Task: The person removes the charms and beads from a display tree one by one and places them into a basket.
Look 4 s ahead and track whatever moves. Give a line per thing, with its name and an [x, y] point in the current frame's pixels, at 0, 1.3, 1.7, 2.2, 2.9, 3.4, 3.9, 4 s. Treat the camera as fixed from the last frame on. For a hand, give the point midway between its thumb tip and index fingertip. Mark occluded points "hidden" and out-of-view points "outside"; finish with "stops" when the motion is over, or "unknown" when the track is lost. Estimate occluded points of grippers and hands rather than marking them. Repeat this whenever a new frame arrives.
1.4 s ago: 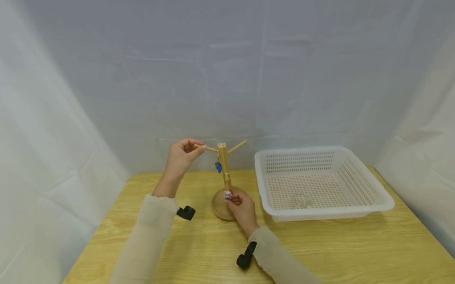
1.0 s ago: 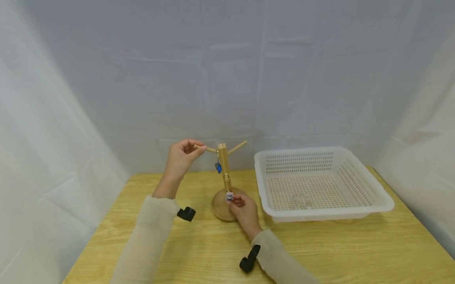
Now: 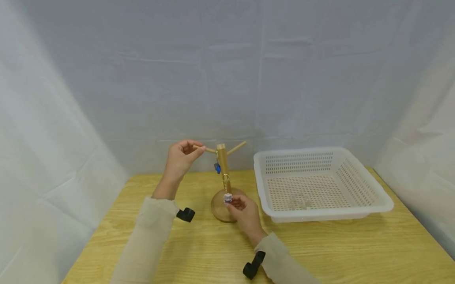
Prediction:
pink and purple charm keychain: [227, 197] [230, 196] [229, 197] [229, 198] [230, 197] [238, 191] [260, 178] [266, 174]
right hand: [221, 201] [223, 200] [223, 200] [222, 201] [223, 200] [230, 195] [251, 182] [256, 179]

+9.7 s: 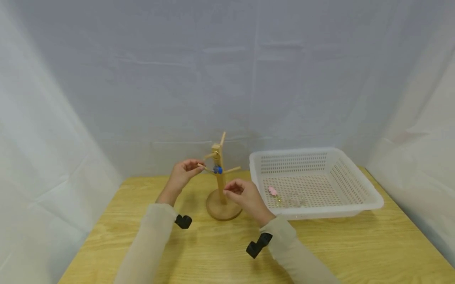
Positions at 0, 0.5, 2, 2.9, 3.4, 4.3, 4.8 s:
left hand: [200, 165] [200, 168] [198, 173] stops
right hand: [218, 190] [222, 187] [219, 176] [218, 174] [217, 173] [217, 176] [216, 178]

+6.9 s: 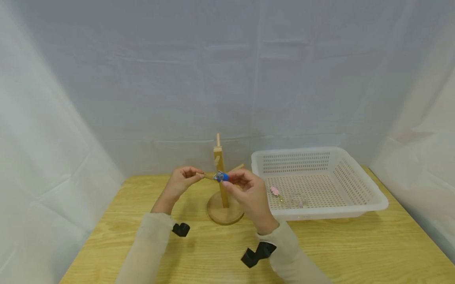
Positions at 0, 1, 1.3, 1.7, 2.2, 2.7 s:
blue charm keychain: [223, 177] [262, 168] [273, 166] [283, 167] [284, 171] [282, 184]
right hand: [219, 179] [257, 171] [268, 170] [276, 170] [279, 173] [276, 178]

